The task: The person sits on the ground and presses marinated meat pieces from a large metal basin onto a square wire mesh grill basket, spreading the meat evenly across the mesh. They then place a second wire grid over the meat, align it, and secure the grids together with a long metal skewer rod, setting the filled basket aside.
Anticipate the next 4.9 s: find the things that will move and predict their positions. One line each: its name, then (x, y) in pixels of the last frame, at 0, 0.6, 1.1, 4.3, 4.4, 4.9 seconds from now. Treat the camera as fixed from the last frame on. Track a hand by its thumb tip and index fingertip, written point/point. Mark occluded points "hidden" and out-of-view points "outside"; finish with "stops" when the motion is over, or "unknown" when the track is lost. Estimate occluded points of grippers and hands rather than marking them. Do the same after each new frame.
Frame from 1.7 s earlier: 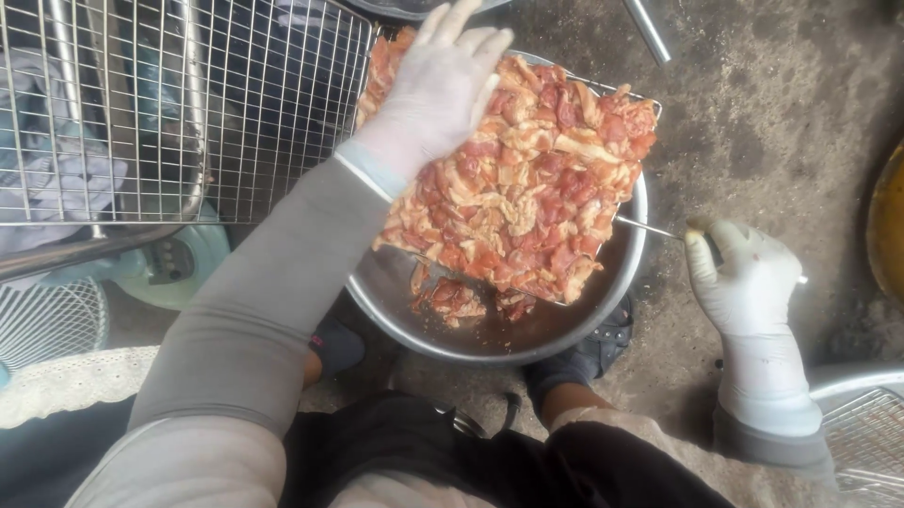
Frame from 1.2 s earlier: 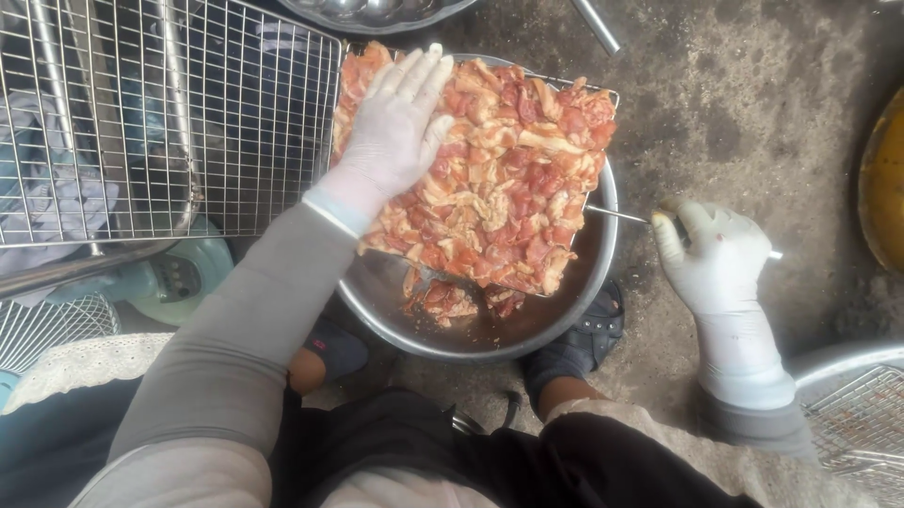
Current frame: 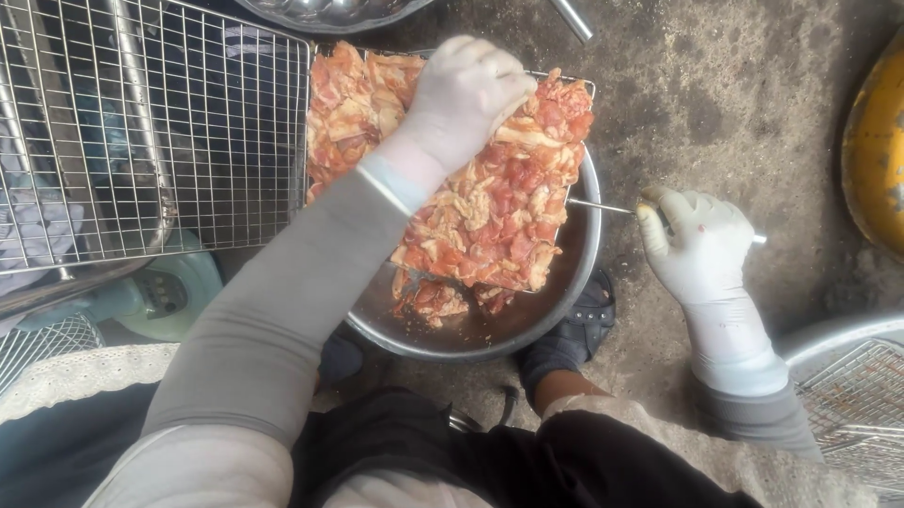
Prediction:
wire grill basket with handle, loaded with meat: (459, 186) (460, 203) (413, 207) (378, 313) (379, 318) (364, 279)
wire mesh cover grid: (153, 134) (153, 134) (153, 134) hidden (248, 262) (355, 251)
left hand: (526, 96)/(528, 86) (545, 84)/(559, 42) (329, 128)/(319, 100) (214, 258)/(220, 252) (260, 269)/(259, 262) (383, 325)/(384, 317)
right hand: (640, 203)/(647, 196) (632, 203)/(641, 197) (604, 236)/(628, 213) (541, 345)/(568, 359) (526, 356)/(543, 371) (475, 354)/(476, 360)

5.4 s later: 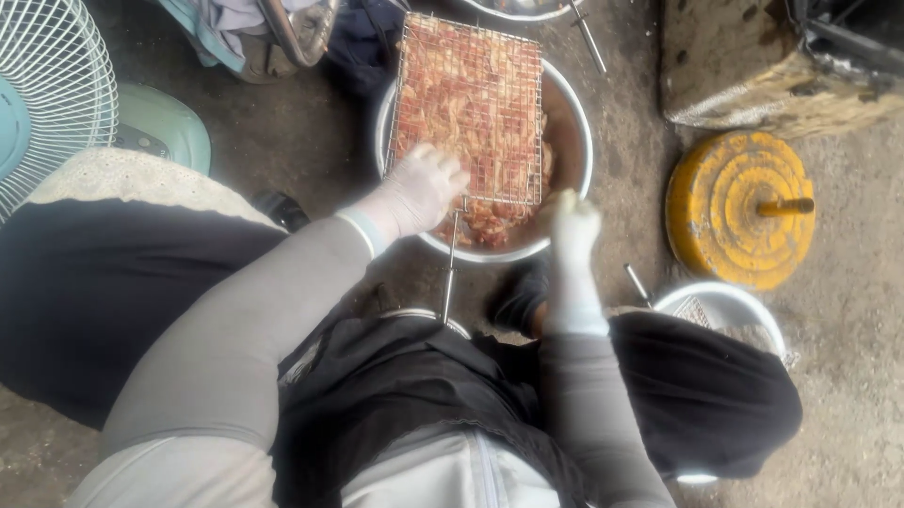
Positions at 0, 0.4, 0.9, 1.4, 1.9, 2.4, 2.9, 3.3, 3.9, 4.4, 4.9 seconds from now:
wire grill basket with handle, loaded with meat: (466, 124) (474, 97) (480, 78) (479, 71) (466, 81) (455, 80) (451, 75) (450, 95) (427, 111) stops
wire mesh cover grid: (468, 110) (470, 94) (472, 83) (469, 88) (467, 95) (463, 96) (463, 97) (465, 114) (450, 120) (449, 127) (447, 136)
left hand: (443, 192)/(460, 170) (393, 108)/(399, 96) (396, 73)/(408, 65) (394, 103)/(403, 88) (394, 127)/(385, 101) (414, 43)/(390, 15) (405, 39)/(399, 20) (409, 57)/(404, 74) (404, 122)/(378, 91) (446, 208)/(431, 200) (446, 198)/(433, 203)
right hand: (561, 199)/(548, 207) (557, 107)/(557, 92) (549, 55)/(549, 43) (559, 45)/(544, 55) (531, 65)/(536, 43) (532, 86)/(541, 75) (530, 90)/(538, 78) (534, 81)/(553, 63) (453, 188)/(451, 114) (452, 189)/(454, 119) (451, 191)/(451, 123)

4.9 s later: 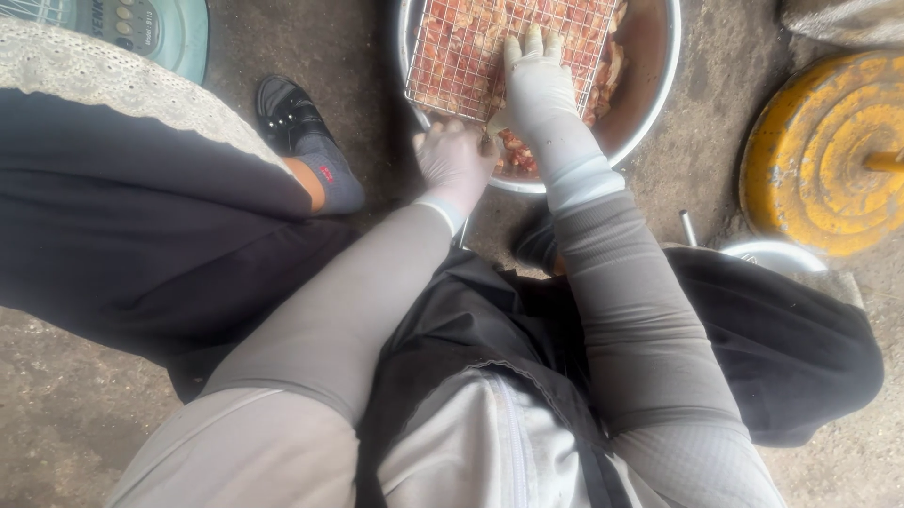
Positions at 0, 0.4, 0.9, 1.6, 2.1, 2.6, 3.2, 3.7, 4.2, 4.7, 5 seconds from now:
wire mesh cover grid: (506, 54) (507, 57) (508, 55) (525, 54) (527, 52) (530, 51) (525, 51) (522, 49) (536, 51) stops
left hand: (493, 141)/(475, 143) (493, 143)/(476, 147) (494, 137)/(478, 137) (499, 135)/(488, 131) (486, 138)/(497, 108) (483, 145)/(501, 102) (490, 151)/(509, 103) (487, 149)/(497, 119) (459, 146)/(447, 101) (458, 125)/(432, 108) (470, 123)/(447, 120)
right hand: (499, 131)/(514, 35) (498, 127)/(521, 31) (499, 122)/(525, 28) (560, 105)/(571, 75) (526, 131)/(539, 128) (532, 132)/(537, 125) (517, 144)/(537, 110) (534, 141)/(572, 107) (571, 122)/(594, 103) (580, 146)/(582, 149) (550, 114)/(557, 105)

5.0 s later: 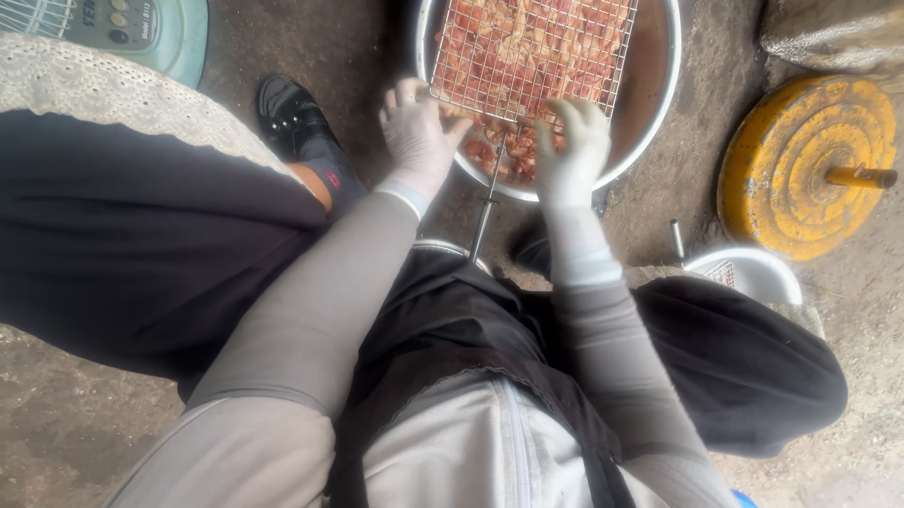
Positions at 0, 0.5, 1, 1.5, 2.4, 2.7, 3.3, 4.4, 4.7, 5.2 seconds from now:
wire mesh cover grid: (534, 56) (513, 52) (510, 60) (506, 63) (511, 61) (510, 60) (512, 59) (515, 55) stops
left hand: (468, 124)/(447, 120) (483, 152)/(469, 147) (504, 151)/(479, 154) (499, 146)/(481, 155) (504, 151)/(482, 153) (505, 149)/(483, 153) (502, 151)/(488, 157) (499, 150)/(489, 118) (504, 156)/(496, 106) (508, 140)/(502, 101)
right hand: (548, 119)/(555, 111) (511, 126)/(515, 48) (503, 129)/(509, 18) (495, 134)/(511, 19) (498, 136)/(511, 23) (501, 135)/(512, 21) (503, 137)/(511, 25) (536, 105)/(513, 23) (532, 105)/(513, 28) (535, 109)/(517, 29)

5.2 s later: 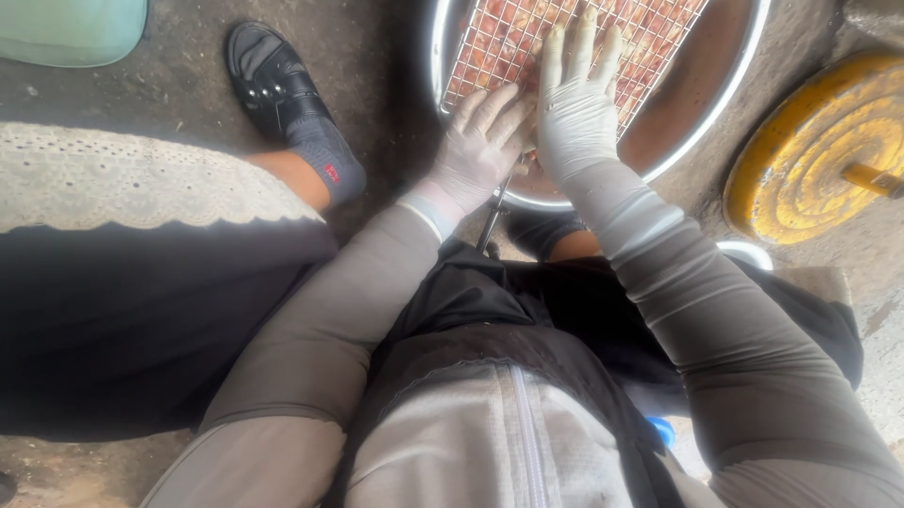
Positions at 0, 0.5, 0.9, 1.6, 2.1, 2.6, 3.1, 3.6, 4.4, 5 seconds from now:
left hand: (532, 157)/(533, 114) (531, 162)/(534, 117) (528, 166)/(529, 116) (534, 162)/(534, 112) (531, 164)/(532, 116) (525, 168)/(519, 138) (516, 162)/(500, 159) (524, 154)/(503, 156) (527, 156)/(502, 166) (530, 162)/(505, 157)
right hand: (564, 120)/(563, 26) (571, 121)/(562, 24) (551, 134)/(557, 29) (562, 122)/(559, 30) (555, 125)/(561, 34) (564, 114)/(564, 27) (531, 144)/(562, 29) (533, 143)/(558, 29) stops

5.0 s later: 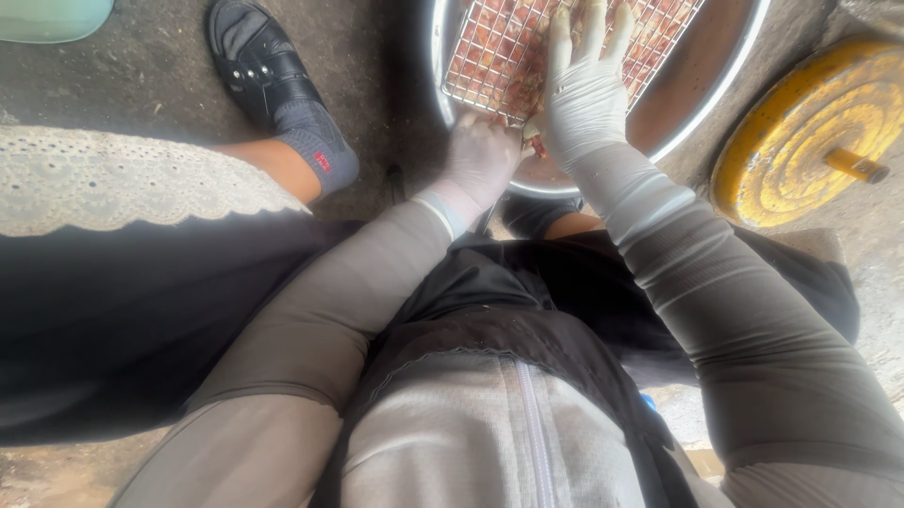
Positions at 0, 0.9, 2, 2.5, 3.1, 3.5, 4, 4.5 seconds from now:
left hand: (532, 149)/(506, 145) (528, 154)/(510, 153) (531, 153)/(505, 150) (531, 155)/(502, 154) (529, 155)/(508, 154) (523, 153)/(506, 154) (516, 148)/(506, 141) (531, 144)/(540, 85)
right hand: (543, 129)/(569, 10) (544, 126)/(567, 13) (538, 131)/(568, 6) (537, 131)/(568, 5) (537, 126)/(567, 6) (536, 127)/(565, 10) (544, 124)/(574, 10) (559, 110)/(575, 1)

